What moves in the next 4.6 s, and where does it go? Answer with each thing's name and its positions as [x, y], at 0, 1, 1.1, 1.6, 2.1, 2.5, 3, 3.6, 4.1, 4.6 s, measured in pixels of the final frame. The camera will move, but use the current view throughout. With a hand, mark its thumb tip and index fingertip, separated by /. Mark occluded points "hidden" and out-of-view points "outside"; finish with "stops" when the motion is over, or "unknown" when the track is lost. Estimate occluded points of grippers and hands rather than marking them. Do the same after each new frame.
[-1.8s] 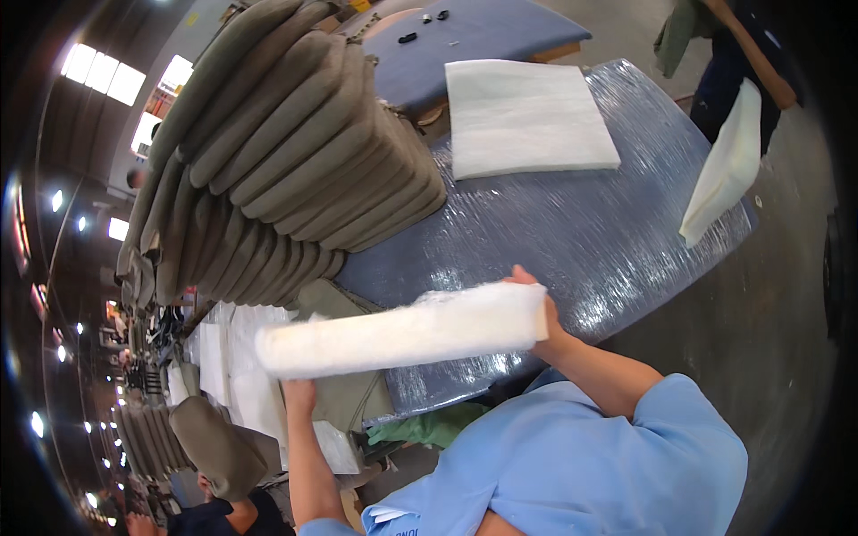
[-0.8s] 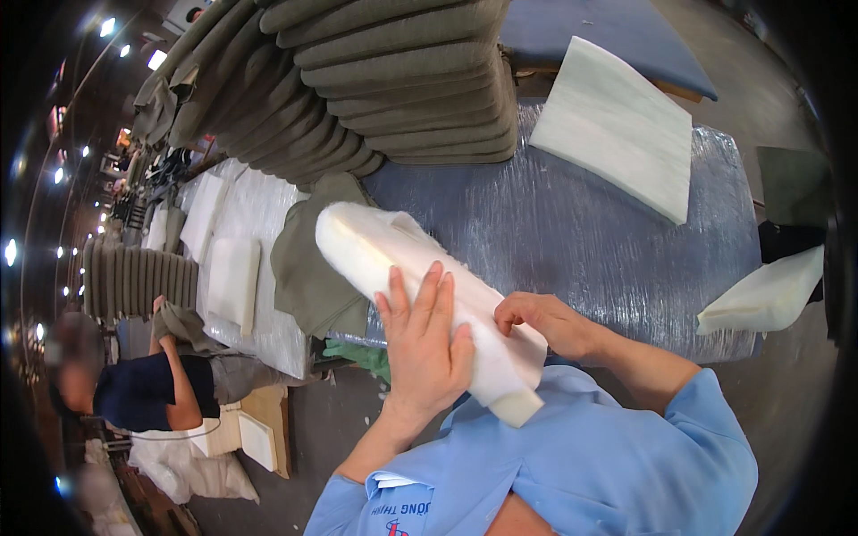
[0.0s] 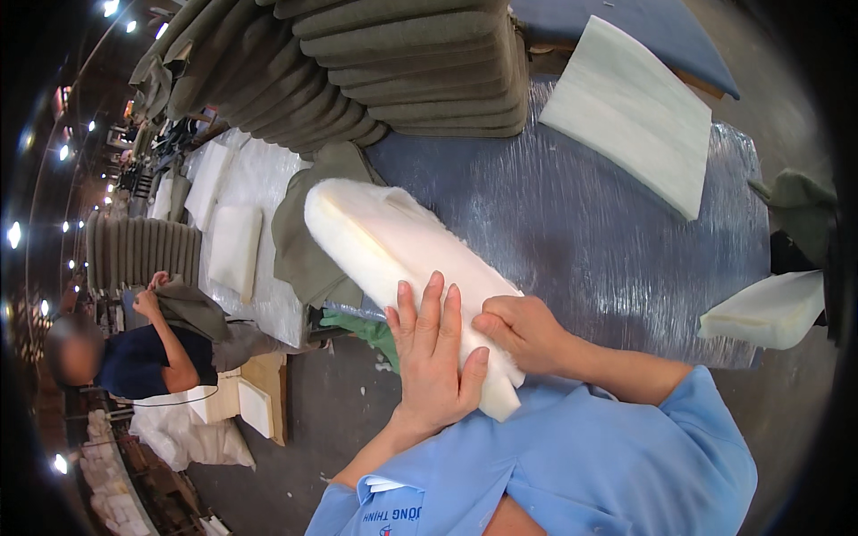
white batting-wrapped foam cushion: [416, 279] [424, 282] [423, 284] [420, 279] [423, 275] [423, 272] [418, 276] [434, 263] [425, 280] [426, 291]
left hand: [474, 348]/[448, 291] [480, 357]/[448, 299] [479, 358]/[446, 300] [486, 355]/[447, 294] [487, 354]/[423, 287] [484, 353]/[418, 287] [464, 348]/[385, 288] [508, 327]/[463, 241] [510, 351]/[453, 270] [503, 345]/[456, 278]
right hand: [476, 319]/[496, 330] [501, 319]/[518, 338] [498, 317]/[517, 336] [481, 305]/[495, 318] [471, 289]/[476, 298] [470, 283]/[477, 284] [452, 296]/[466, 302] [482, 284]/[489, 302] [465, 322]/[467, 325] [465, 315]/[467, 323]

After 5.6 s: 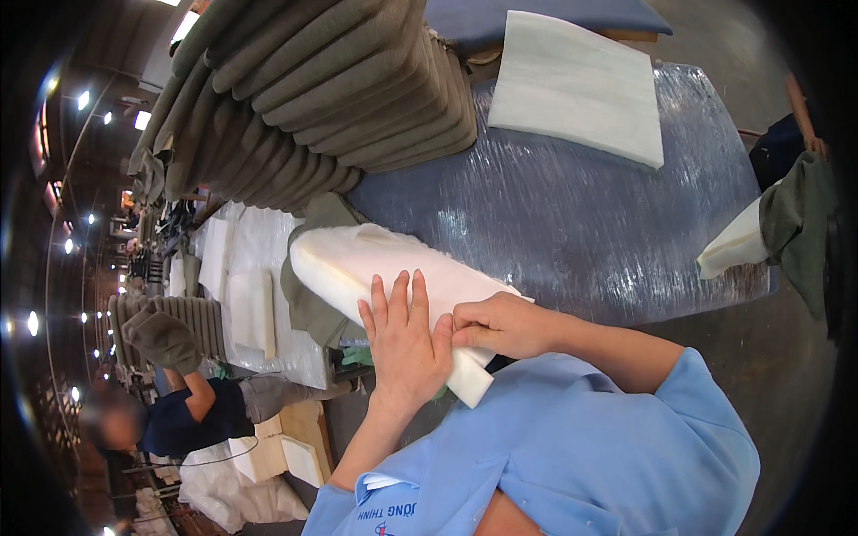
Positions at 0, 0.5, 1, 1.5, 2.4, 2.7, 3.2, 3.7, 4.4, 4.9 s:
white batting-wrapped foam cushion: [402, 292] [394, 291] [404, 278] [404, 279] [383, 277] [381, 282] [387, 284] [382, 283] [385, 280] [389, 286]
left hand: [444, 320]/[414, 278] [434, 305]/[412, 265] [408, 279]/[394, 241] [418, 284]/[406, 247] [352, 265]/[364, 243] [356, 262]/[359, 255] [370, 249]/[372, 248] [358, 265]/[361, 255] [354, 268]/[347, 233] [403, 295]/[372, 246]
right hand: [459, 337]/[471, 340] [459, 324]/[478, 329] [462, 250]/[475, 268] [429, 255]/[439, 279] [376, 275]/[399, 259] [370, 270]/[393, 273] [375, 262]/[394, 282] [367, 270]/[397, 273] [381, 261]/[398, 278] [424, 260]/[442, 277]

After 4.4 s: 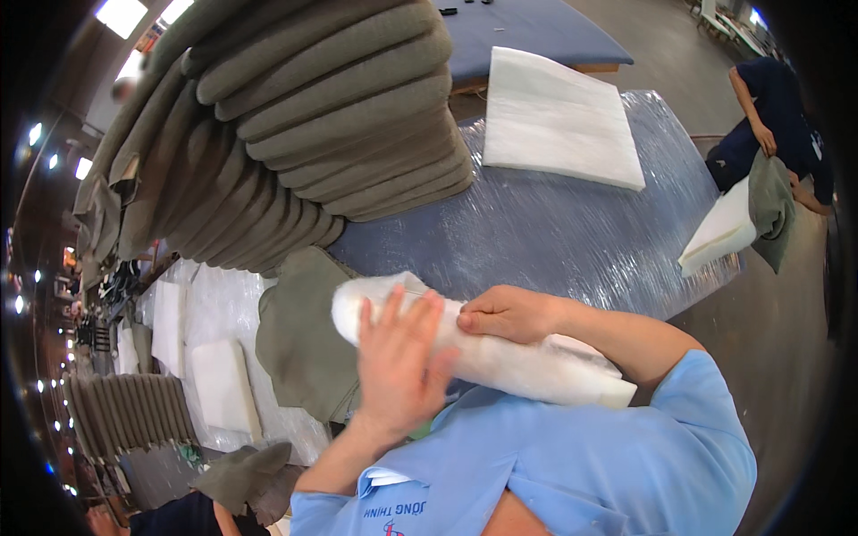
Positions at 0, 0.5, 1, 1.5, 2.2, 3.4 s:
white batting-wrapped foam cushion: [475, 343] [481, 350] [480, 353] [490, 352] [495, 349] [459, 362]
left hand: [447, 337]/[430, 294] [501, 356]/[447, 306] [520, 381]/[484, 326] [525, 381]/[487, 325] [531, 361]/[494, 320] [407, 369]/[399, 339]
right hand: [456, 322]/[465, 338] [520, 313]/[524, 327] [496, 347]/[507, 357] [509, 355]/[520, 361] [578, 358]/[581, 362] [433, 323]/[448, 329]

